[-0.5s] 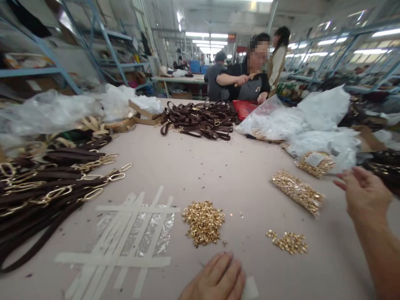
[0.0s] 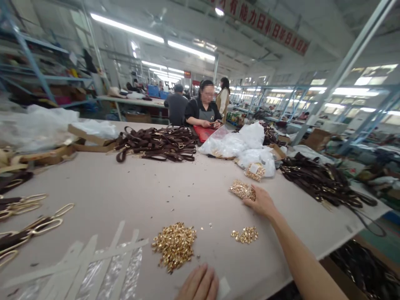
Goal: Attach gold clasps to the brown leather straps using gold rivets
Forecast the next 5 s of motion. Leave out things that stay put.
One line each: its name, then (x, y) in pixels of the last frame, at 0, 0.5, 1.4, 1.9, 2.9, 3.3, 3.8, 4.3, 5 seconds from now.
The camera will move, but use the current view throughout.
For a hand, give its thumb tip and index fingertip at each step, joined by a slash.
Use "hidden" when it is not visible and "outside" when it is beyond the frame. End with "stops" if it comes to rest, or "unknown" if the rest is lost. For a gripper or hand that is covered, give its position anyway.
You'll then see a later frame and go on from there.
clear plastic bag of gold rivet caps: (242, 191) (247, 188) (254, 193) (254, 193) (255, 211) outside outside outside outside
right hand: (246, 198)/(251, 184) (250, 195)/(253, 184) (258, 199)/(262, 190) (259, 200)/(262, 190) (260, 226)/(271, 213) outside/(262, 260) outside outside outside

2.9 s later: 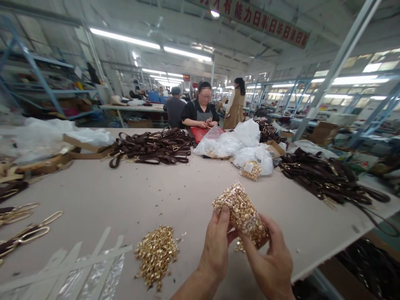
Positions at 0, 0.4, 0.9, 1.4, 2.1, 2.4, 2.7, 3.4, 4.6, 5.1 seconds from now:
clear plastic bag of gold rivet caps: (240, 215) outside outside outside outside outside outside outside outside outside
left hand: (224, 207)/(234, 203) outside/(217, 278) outside outside outside outside outside outside outside unknown
right hand: (244, 233)/(257, 217) outside/(239, 273) outside outside outside outside outside outside outside outside

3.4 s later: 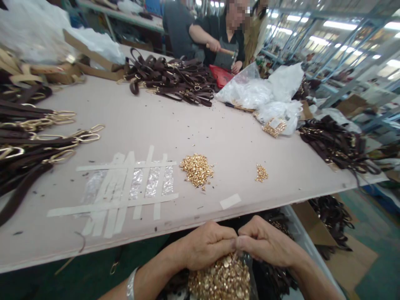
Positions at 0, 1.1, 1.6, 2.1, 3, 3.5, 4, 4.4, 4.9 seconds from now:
clear plastic bag of gold rivet caps: (222, 277) (266, 236) (303, 234) (355, 231) (274, 182) (262, 179) (270, 187) (264, 176) (271, 185)
left hand: (241, 244)/(227, 258) (269, 200)/(255, 218) unknown
right hand: (233, 246)/(256, 255) (266, 194)/(272, 218) (321, 212)/(337, 237) (335, 190)/(349, 213) (276, 151)/(283, 172) (272, 148)/(273, 169) unknown

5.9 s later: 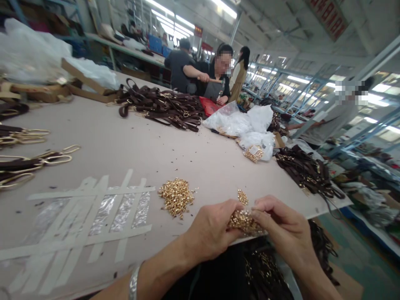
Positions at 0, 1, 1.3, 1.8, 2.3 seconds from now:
clear plastic bag of gold rivet caps: (245, 222) (243, 232) (242, 228) (243, 231) (241, 216)
left hand: (246, 233)/(245, 217) (244, 219)/(245, 218) (244, 213)/(247, 216) (240, 211)/(234, 223) (232, 199)/(239, 203)
right hand: (255, 214)/(254, 217) (245, 214)/(265, 226) (248, 210)/(265, 223) (241, 208)/(260, 222) (252, 186)/(249, 204)

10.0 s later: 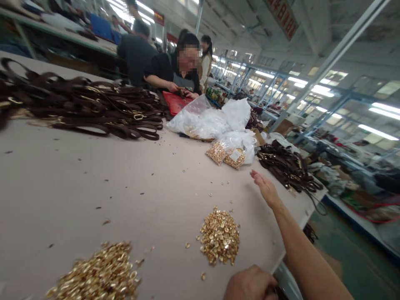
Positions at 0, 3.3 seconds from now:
left hand: outside/(279, 293) outside
right hand: (255, 178)/(252, 173) (198, 298)/(182, 252)

